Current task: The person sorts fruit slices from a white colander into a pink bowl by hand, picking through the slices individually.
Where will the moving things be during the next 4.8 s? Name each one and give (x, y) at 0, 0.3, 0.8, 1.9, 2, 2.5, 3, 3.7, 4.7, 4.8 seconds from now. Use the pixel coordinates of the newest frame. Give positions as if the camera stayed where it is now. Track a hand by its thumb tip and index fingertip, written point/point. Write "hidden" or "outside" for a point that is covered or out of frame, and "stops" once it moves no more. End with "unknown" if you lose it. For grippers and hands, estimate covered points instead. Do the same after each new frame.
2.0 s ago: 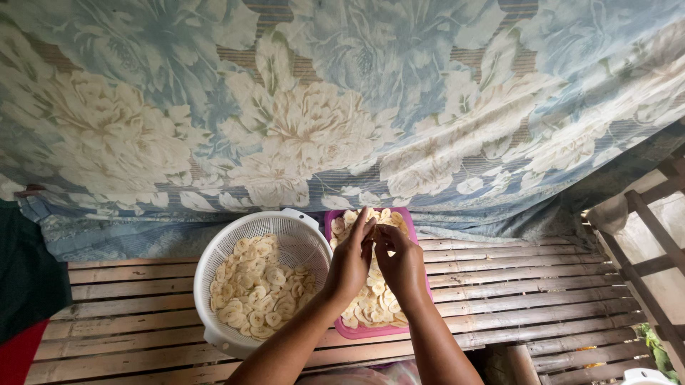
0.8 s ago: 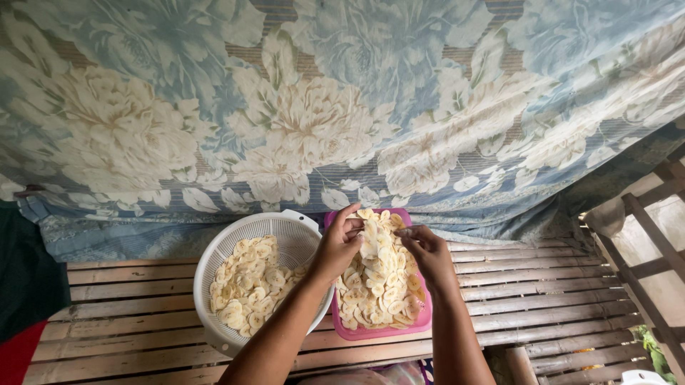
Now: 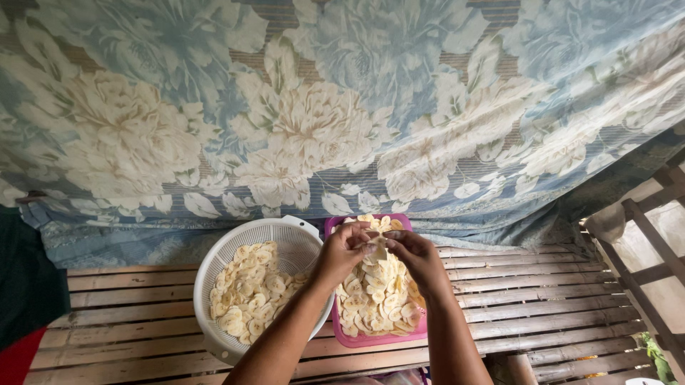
large handful of banana slices: hidden hidden hidden hidden hidden hidden (276, 278) (275, 236) (302, 230) (300, 232)
left hand: (372, 246)/(367, 242) (377, 246)/(370, 242) (365, 238)/(364, 233) (300, 290)/(295, 269) (295, 288)/(295, 267) (289, 295)/(295, 275) (276, 291)/(284, 273) (269, 236)/(269, 228) (289, 230)/(289, 221) (293, 230)/(290, 222)
right hand: (391, 245)/(387, 240) (389, 239)/(389, 243) (425, 235)/(418, 236) (385, 248)/(385, 248) (357, 259)/(356, 249) (328, 250)/(324, 225) (329, 247)/(325, 222) (320, 239)/(322, 219) (333, 224)/(329, 224) (338, 222)/(335, 224)

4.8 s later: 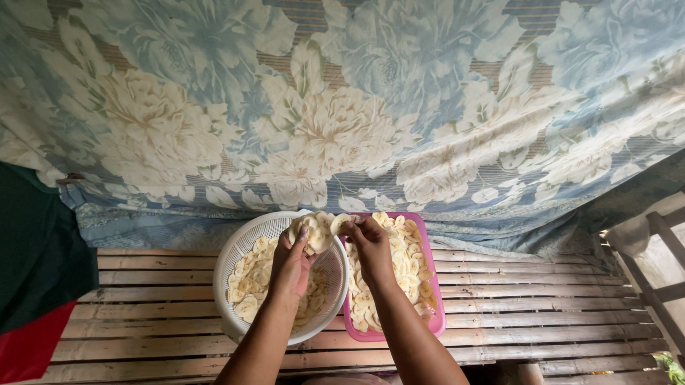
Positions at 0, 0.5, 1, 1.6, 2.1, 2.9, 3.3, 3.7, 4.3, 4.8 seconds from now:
large handful of banana slices: (311, 232) (330, 223) (343, 225) (339, 223) (340, 219) (344, 219) (348, 220) (343, 222) (351, 227) (349, 234)
left hand: (305, 230)/(302, 221) (324, 227)/(319, 215) (342, 233)/(331, 218) (350, 234)/(334, 218) (330, 225)/(331, 209) (345, 231)/(337, 217) (343, 230)/(340, 214) (336, 229)/(332, 213) (346, 237)/(339, 224) (341, 239)/(342, 223)
right hand: (349, 225)/(346, 227) (373, 243)/(375, 233) (387, 250)/(385, 249) (352, 216)/(361, 210) (394, 223)/(393, 218) (356, 247)/(356, 227) (368, 237)/(364, 229) (395, 236)/(397, 224) (361, 252)/(359, 237) (399, 237)/(393, 238)

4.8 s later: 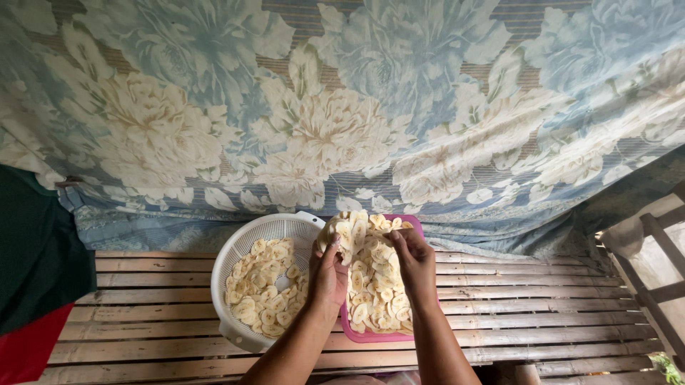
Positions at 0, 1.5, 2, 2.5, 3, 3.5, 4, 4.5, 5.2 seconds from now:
left hand: (336, 237)/(337, 222) (332, 241)/(335, 225) (348, 237)/(342, 226) (343, 239)/(338, 228) (345, 243)/(340, 232) (340, 245)/(345, 226) (350, 253)/(342, 228) (331, 242)/(331, 221) (343, 245)/(344, 227)
right hand: (394, 234)/(387, 236) (380, 248)/(382, 246) (370, 248)/(373, 243) (384, 252)/(390, 245) (358, 259)/(361, 237) (383, 249)/(379, 235) (357, 243)/(364, 233) (386, 243)/(384, 238) (372, 253)/(370, 244)

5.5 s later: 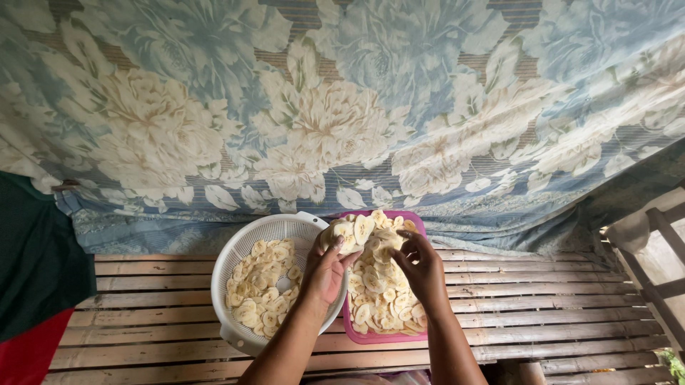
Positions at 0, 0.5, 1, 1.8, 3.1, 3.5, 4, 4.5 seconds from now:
large handful of banana slices: (347, 233) (346, 240) (345, 230) (344, 217) (352, 215) stops
left hand: (340, 238)/(341, 221) (353, 247)/(351, 233) (332, 235)/(338, 220) (334, 221)/(335, 209) (333, 222)/(343, 207) (339, 226)/(343, 208) (333, 221)/(338, 202) (346, 230)/(341, 206)
right hand: (390, 252)/(397, 235) (368, 246)/(368, 231) (405, 238)/(403, 232) (368, 227)/(368, 221) (378, 237)/(380, 231) (359, 232)/(359, 220) (403, 221)/(399, 221) (354, 220)/(362, 212)

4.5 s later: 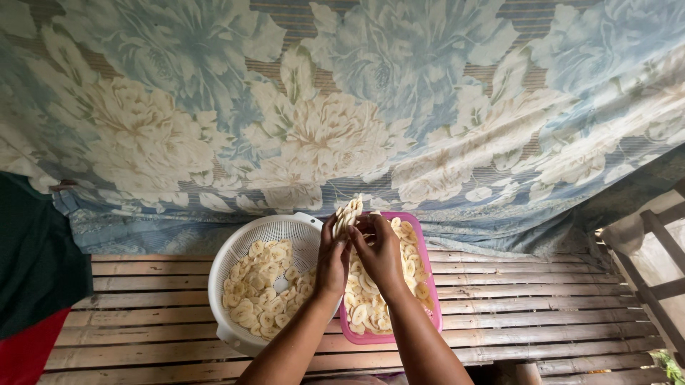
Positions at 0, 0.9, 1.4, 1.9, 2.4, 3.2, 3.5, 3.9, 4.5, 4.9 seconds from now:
left hand: (341, 237)/(337, 213) (342, 228)/(334, 212) (335, 224)/(330, 211) (354, 243)/(343, 222) (331, 229)/(330, 208) (338, 227)/(328, 208) (354, 230)/(347, 213) (347, 227)/(343, 208) (337, 226)/(345, 209) (339, 223)/(342, 208)
right hand: (350, 228)/(358, 220) (362, 226)/(359, 226) (379, 221)/(384, 218) (359, 228)/(363, 219) (386, 229)/(388, 219) (371, 222)/(374, 215) (352, 225)/(360, 218) (368, 224)/(370, 218) (356, 239)/(356, 219) (366, 225)/(363, 221)

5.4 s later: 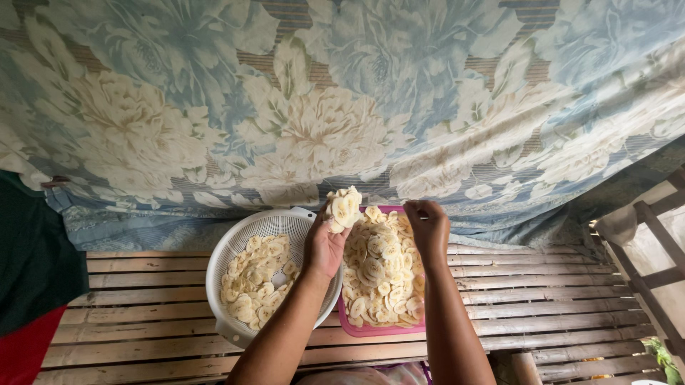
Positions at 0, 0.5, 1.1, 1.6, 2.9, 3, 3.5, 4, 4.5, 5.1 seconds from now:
large handful of banana slices: (344, 209) (355, 211) (355, 211) (363, 216) (349, 236) (349, 237) (342, 250) (348, 250) (344, 252) (340, 243)
left hand: (331, 218)/(337, 197) (353, 230)/(350, 209) (345, 228)/(346, 202) (358, 231)/(356, 214) (343, 244)/(343, 221) (341, 247)/(342, 222) (338, 256)/(342, 228) (337, 255)/(346, 231) (332, 256)/(340, 230) (335, 248)/(331, 229)
right hand: (407, 207)/(409, 205) (361, 218)/(365, 213) (372, 219)/(371, 213) (387, 228)/(388, 227) (367, 243)/(364, 226) (372, 241)/(370, 221) (381, 239)/(379, 233) (376, 250)/(378, 236) (389, 264)/(393, 258) (394, 275)/(391, 263)

